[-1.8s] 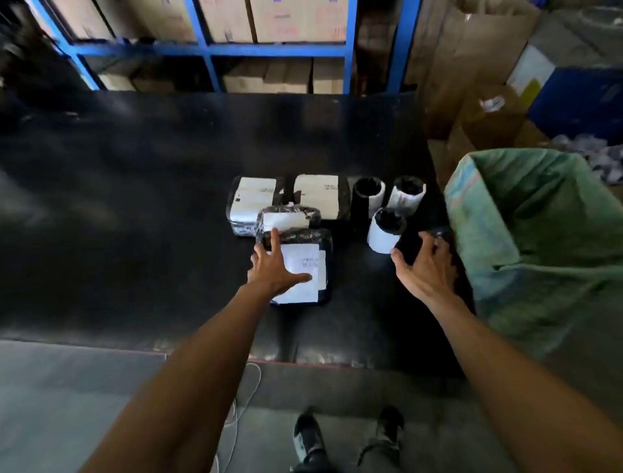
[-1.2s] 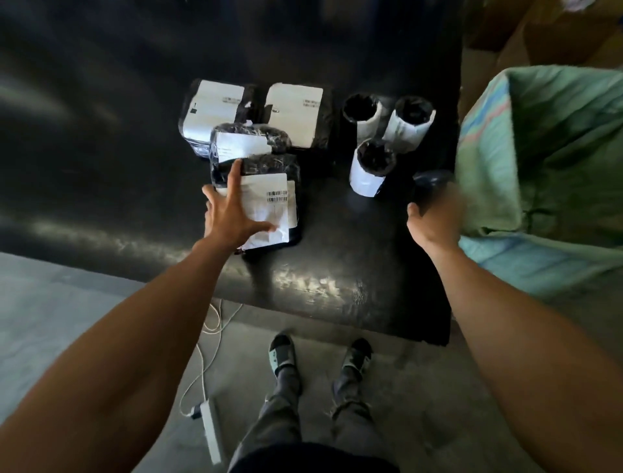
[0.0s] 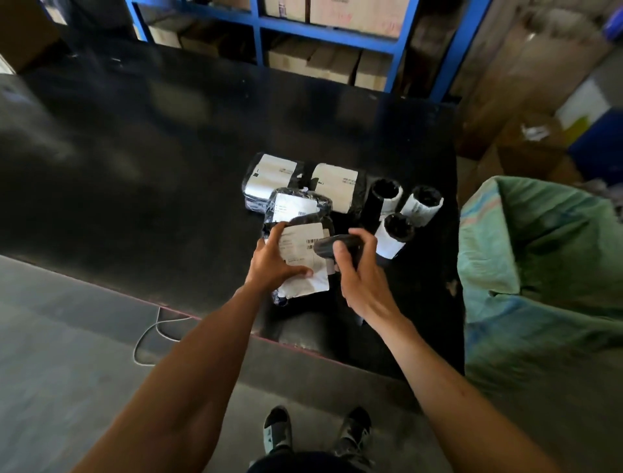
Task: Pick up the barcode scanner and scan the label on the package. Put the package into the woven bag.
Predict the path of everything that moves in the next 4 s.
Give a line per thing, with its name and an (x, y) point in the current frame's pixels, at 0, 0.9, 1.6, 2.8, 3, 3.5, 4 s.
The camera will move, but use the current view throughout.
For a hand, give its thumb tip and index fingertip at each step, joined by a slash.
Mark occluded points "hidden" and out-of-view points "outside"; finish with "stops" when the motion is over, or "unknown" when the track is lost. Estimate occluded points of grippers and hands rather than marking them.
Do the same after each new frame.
black handheld barcode scanner: (340, 248) (327, 244) (378, 276) (367, 288) stops
black wrapped package with white label: (301, 257) (292, 255) (291, 255) (406, 241) (468, 226) (574, 234) (502, 257)
left hand: (315, 273)/(287, 225) (304, 271)/(278, 219) (299, 269)/(271, 215) (404, 216)/(400, 189) (472, 194)/(454, 161) (533, 208)/(500, 192) (520, 212)/(498, 183)
right hand: (338, 244)/(345, 232) (326, 244)/(337, 227) (369, 278)/(390, 270) (404, 257)/(457, 204) (468, 240)/(526, 195) (576, 240)/outside (502, 257)/(526, 235)

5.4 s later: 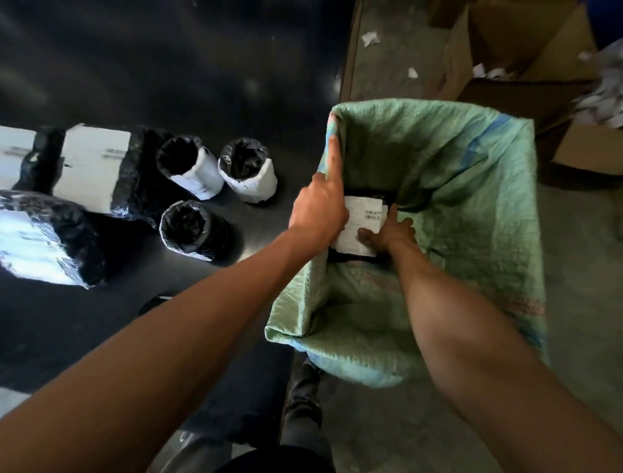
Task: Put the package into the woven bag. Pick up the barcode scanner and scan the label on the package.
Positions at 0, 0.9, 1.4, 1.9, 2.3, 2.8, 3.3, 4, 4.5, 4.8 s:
black handheld barcode scanner: (156, 304) (156, 304) (164, 307) (148, 308) (15, 276) outside outside (122, 268) (147, 295) (143, 305)
black wrapped package with white label: (44, 241) (44, 241) (28, 237) (31, 262) outside outside outside outside outside outside
left hand: (329, 198)/(325, 135) (49, 213)/outside (40, 273)/outside (37, 297)/outside outside outside outside outside outside outside
right hand: (360, 229)/(397, 203) (106, 256)/(157, 215) (111, 330)/(161, 298) (93, 324)/(133, 303) outside outside outside (45, 295)/(91, 276) (70, 304)/(128, 278) outside

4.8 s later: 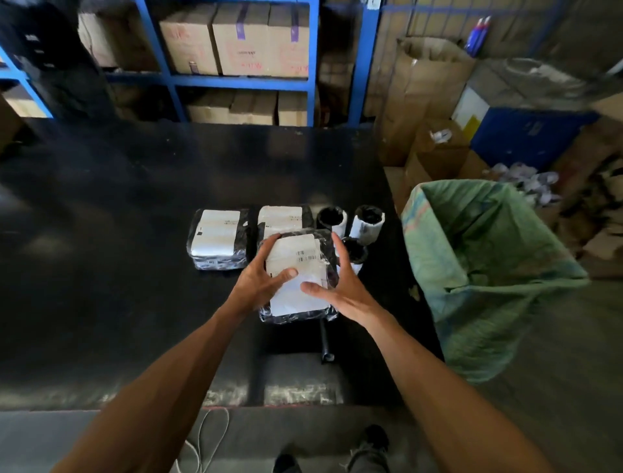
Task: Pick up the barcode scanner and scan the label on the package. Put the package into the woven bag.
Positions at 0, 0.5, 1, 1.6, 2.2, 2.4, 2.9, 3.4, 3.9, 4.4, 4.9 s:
black handheld barcode scanner: (326, 343) (326, 343) (326, 343) (326, 343) (326, 343) (326, 343) (326, 343) (326, 343) (326, 343) (326, 343) (329, 295)
black wrapped package with white label: (297, 275) (430, 231) (512, 213) (460, 280) (445, 289) (441, 292) (452, 294) (466, 285) hidden hidden hidden
left hand: (299, 271)/(283, 234) (378, 219)/(361, 207) (458, 213)/(434, 197) (449, 215)/(430, 197) (451, 218)/(431, 200) (450, 220)/(431, 201) (455, 224)/(433, 204) (440, 209)/(412, 197) (315, 215)/(291, 201) (302, 231)/(265, 205) (306, 235)/(284, 204)
right hand: (298, 286)/(332, 234) (416, 247)/(455, 198) (493, 232)/(524, 200) (452, 289)/(456, 267) (436, 305)/(450, 275) (435, 308)/(448, 278) (446, 308)/(452, 275) (464, 219)/(474, 206) (357, 221)/(363, 205) (305, 309)/(329, 280) (317, 291)/(331, 274)

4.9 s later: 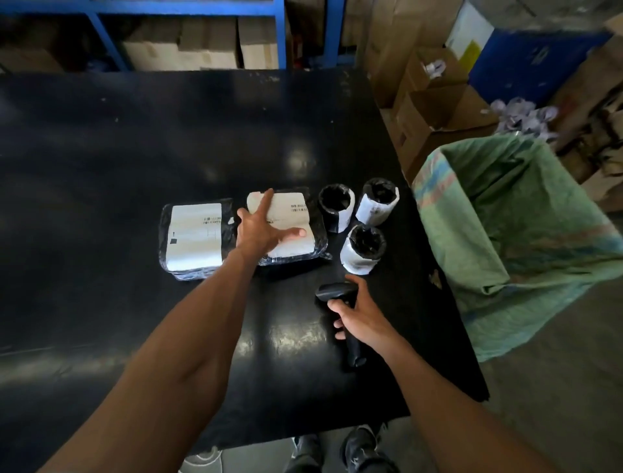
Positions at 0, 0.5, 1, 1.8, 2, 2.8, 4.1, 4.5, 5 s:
black handheld barcode scanner: (339, 295) (341, 231) (333, 207) (327, 212) (337, 234) (321, 297) (323, 287) stops
black wrapped package with white label: (285, 225) (287, 233) (271, 227) (259, 226) (250, 221) (269, 247) (532, 186) (467, 210) (436, 215)
left hand: (307, 232)/(272, 191) (306, 243)/(274, 202) (290, 237)/(252, 190) (274, 235)/(240, 190) (265, 230)/(231, 186) (283, 254)/(246, 210) (492, 157)/(454, 146) (461, 168)/(435, 145) (454, 166)/(428, 143)
right hand: (329, 302)/(342, 277) (342, 219)/(347, 215) (330, 201)/(339, 190) (319, 204)/(332, 191) (323, 227)/(337, 215) (322, 290)/(342, 269) (524, 200)/(561, 157) (468, 221)/(479, 186) (434, 227)/(448, 195)

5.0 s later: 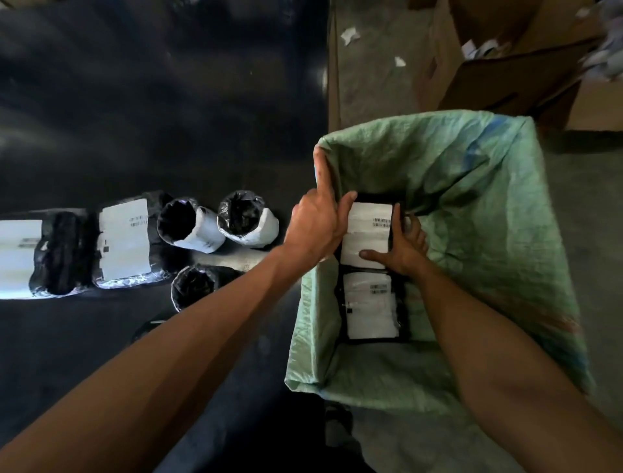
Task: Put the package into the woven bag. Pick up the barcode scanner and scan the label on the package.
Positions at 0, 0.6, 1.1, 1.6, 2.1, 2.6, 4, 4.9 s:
black handheld barcode scanner: (151, 327) (151, 327) (151, 327) (151, 327) (151, 327) (154, 344) outside outside
black wrapped package with white label: (129, 241) (129, 241) (129, 241) (129, 241) (129, 241) (129, 244) (27, 302) outside
left hand: (352, 190)/(312, 148) (353, 197)/(313, 153) (344, 215)/(318, 170) (154, 204)/(158, 180) (110, 257)/(86, 227) (137, 262)/(104, 215) (36, 315)/outside outside
right hand: (358, 254)/(399, 204) (360, 256)/(397, 204) (374, 228)/(408, 191) (181, 229)/(215, 169) (90, 348)/(139, 299) (121, 366)/(165, 325) outside outside

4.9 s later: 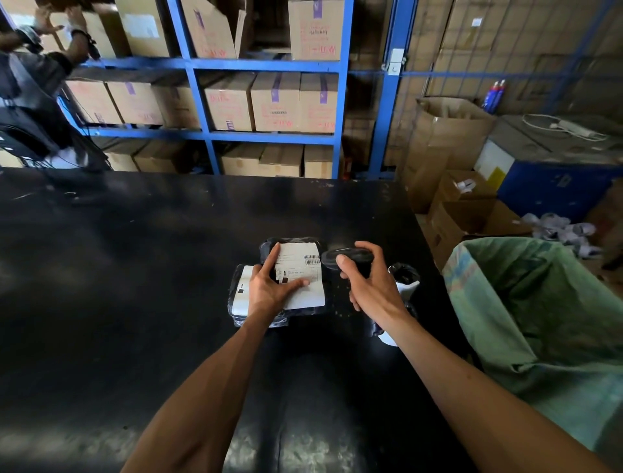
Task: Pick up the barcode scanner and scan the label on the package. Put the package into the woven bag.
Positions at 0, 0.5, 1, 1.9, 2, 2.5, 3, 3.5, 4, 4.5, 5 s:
black handheld barcode scanner: (348, 258) (350, 300) (327, 347) (329, 356) stops
black wrapped package with white label: (295, 275) (279, 260) (291, 277) (404, 262) (428, 262) (585, 271) (521, 336) (507, 354) (505, 359) (516, 365) hidden
left hand: (309, 281)/(281, 245) (292, 261)/(255, 237) (300, 280)/(267, 254) (388, 250)/(377, 233) (411, 244)/(396, 229) (520, 251)/(487, 239) (501, 273)/(467, 253) (501, 278)/(467, 257) (499, 281)/(466, 259) (502, 277)/(470, 260) (375, 255)/(351, 243)
right hand: (339, 256)/(353, 245) (332, 294)/(350, 286) (312, 342)/(330, 334) (394, 273)/(430, 231) (417, 275)/(451, 232) (575, 283)/(602, 250) (515, 342)/(508, 318) (494, 374)/(511, 332) (493, 377)/(507, 338) (515, 304)/(522, 305) (442, 246)/(446, 244)

